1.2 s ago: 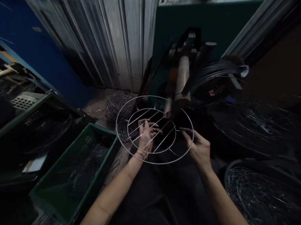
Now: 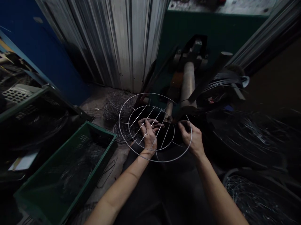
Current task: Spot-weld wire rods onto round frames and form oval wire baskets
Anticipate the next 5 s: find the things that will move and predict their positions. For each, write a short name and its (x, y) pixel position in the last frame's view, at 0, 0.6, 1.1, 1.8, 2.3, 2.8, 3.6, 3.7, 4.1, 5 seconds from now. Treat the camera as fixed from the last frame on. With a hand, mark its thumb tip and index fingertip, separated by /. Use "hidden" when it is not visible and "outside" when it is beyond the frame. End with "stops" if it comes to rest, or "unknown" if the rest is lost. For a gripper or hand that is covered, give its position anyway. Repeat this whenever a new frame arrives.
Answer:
round wire basket frame: (154, 128) (155, 127) (155, 138) (156, 149) (171, 137) (159, 141) (156, 133) (156, 134) (157, 132) (155, 132)
left hand: (147, 120)/(148, 120) (149, 119)/(148, 120) (152, 129)/(153, 122) (154, 130)/(156, 132) (167, 119)/(163, 122) (165, 124)/(162, 127) (158, 118)/(159, 122) (158, 118)/(159, 123) (160, 119)/(159, 122) (151, 118)/(153, 119)
right hand: (179, 123)/(177, 124) (183, 137)/(184, 131) (185, 135)/(184, 134) (186, 149)/(185, 140) (193, 140)/(192, 136) (186, 130)/(187, 130) (180, 120)/(181, 120) (179, 120)/(180, 120) (190, 136)/(192, 131) (180, 125)/(183, 126)

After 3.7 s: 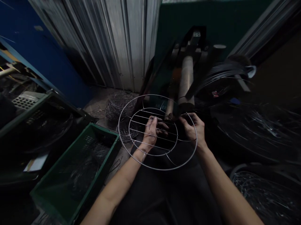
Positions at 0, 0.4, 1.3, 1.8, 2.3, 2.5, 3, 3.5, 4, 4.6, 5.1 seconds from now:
round wire basket frame: (157, 132) (157, 129) (156, 129) (156, 126) (156, 125) (155, 129) (156, 123) (154, 118) (154, 126) (180, 158) (172, 160)
left hand: (157, 116)/(159, 120) (159, 117)/(159, 120) (150, 116)/(152, 117) (150, 114)/(153, 115) (155, 113)/(154, 115) (152, 117)/(152, 118) (148, 113)/(149, 114) (148, 109)/(149, 111) (145, 116)/(144, 121) (176, 160)/(170, 165) (174, 175)/(172, 181)
right hand: (179, 116)/(181, 116) (191, 132)/(193, 127) (180, 121)/(183, 122) (179, 118)/(182, 118) (187, 134)/(189, 127) (187, 140)/(187, 135) (182, 122)/(186, 123) (183, 120)/(186, 119) (208, 177)/(209, 174) (247, 214)/(247, 213) (239, 204)/(239, 194)

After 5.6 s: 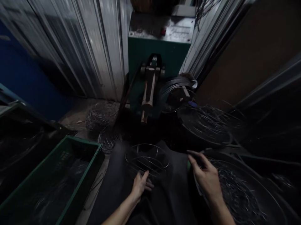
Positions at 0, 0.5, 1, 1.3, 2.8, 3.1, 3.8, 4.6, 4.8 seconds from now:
round wire basket frame: (147, 161) (148, 168) (154, 166) (154, 166) (154, 166) (148, 170) (156, 155) (151, 163) (150, 160)
thin wire ring: hidden (177, 93) (173, 102) (180, 115) (196, 154) (152, 163) (156, 152) (151, 157) (149, 154)
left hand: (149, 168)/(146, 173) (148, 171)/(146, 175) (152, 154)/(155, 151) (183, 99)/(185, 95) (173, 135)/(178, 128) (144, 164)/(147, 159) (150, 149)/(147, 152) (145, 153)/(146, 153) (144, 151)/(144, 152)
right hand: (190, 156)/(188, 153) (188, 89)/(191, 87) (185, 111)/(184, 110) (185, 128)/(183, 127) unknown

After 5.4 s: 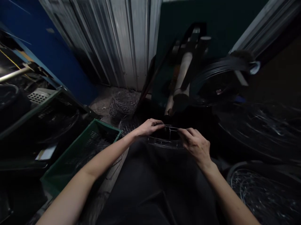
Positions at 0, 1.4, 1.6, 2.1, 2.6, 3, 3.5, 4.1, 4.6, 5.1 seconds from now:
round wire basket frame: (167, 136) (166, 123) (165, 123) (165, 124) (165, 126) (164, 132) (162, 126) (164, 124) (168, 124) (172, 136)
thin wire ring: (168, 129) (167, 117) (167, 117) (167, 118) (167, 121) (166, 125) (165, 120) (166, 117) (171, 119) (175, 131)
left hand: (166, 126)/(163, 130) (168, 112)/(168, 116) (168, 111)/(168, 115) (168, 111)/(166, 116) (159, 115)/(159, 120) (164, 127)/(166, 122) (165, 121)/(166, 116) (166, 117)/(166, 113) (166, 119)/(166, 113) (162, 132)/(159, 126)
right hand: (180, 133)/(178, 130) (180, 118)/(178, 118) (179, 118)/(178, 117) (178, 118)/(177, 117) (189, 129)/(187, 127) (180, 130)/(174, 126) (176, 120)/(178, 122) (176, 116)/(178, 118) (184, 122)/(184, 119) (203, 138)/(202, 137)

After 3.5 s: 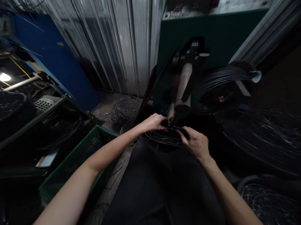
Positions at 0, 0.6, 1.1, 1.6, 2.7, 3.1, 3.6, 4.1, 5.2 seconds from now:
round wire basket frame: (165, 135) (166, 133) (171, 133) (175, 146) (171, 146) (167, 139) (167, 133) stops
thin wire ring: (167, 129) (168, 126) (174, 128) (178, 142) (173, 141) (169, 133) (169, 126) stops
left hand: (167, 131)/(168, 125) (168, 127)/(168, 122) (169, 128)/(168, 121) (164, 142)/(161, 135) (169, 137)/(169, 136) (165, 130)/(164, 129) (166, 122)/(166, 121) (167, 121)/(166, 119) (166, 126)/(166, 123)
right hand: (178, 130)/(180, 131) (178, 126)/(181, 127) (187, 132)/(187, 129) (208, 150)/(207, 148) (180, 146)/(182, 145) (177, 134)/(179, 135) (178, 126)/(181, 127) (187, 125)/(185, 124) (179, 127)/(179, 129)

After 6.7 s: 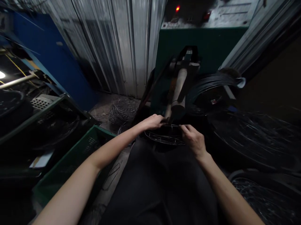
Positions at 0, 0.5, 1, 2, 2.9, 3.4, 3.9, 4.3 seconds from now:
round wire basket frame: (165, 134) (166, 134) (165, 131) (170, 152) (169, 150) (165, 137) (165, 131) (165, 132)
thin wire ring: (167, 128) (168, 127) (167, 125) (171, 146) (171, 144) (167, 130) (167, 124) (168, 125)
left hand: (166, 124)/(165, 125) (165, 123)/(163, 124) (165, 120)/(163, 121) (158, 140)/(156, 141) (167, 140)/(164, 139) (163, 128)/(161, 126) (162, 120)/(161, 120) (164, 120)/(161, 121)
right hand: (184, 129)/(178, 127) (176, 128)/(177, 130) (175, 125)/(177, 127) (189, 153)/(188, 153) (180, 148)/(179, 147) (175, 132)/(175, 134) (175, 124)/(175, 126) (176, 124)/(176, 124)

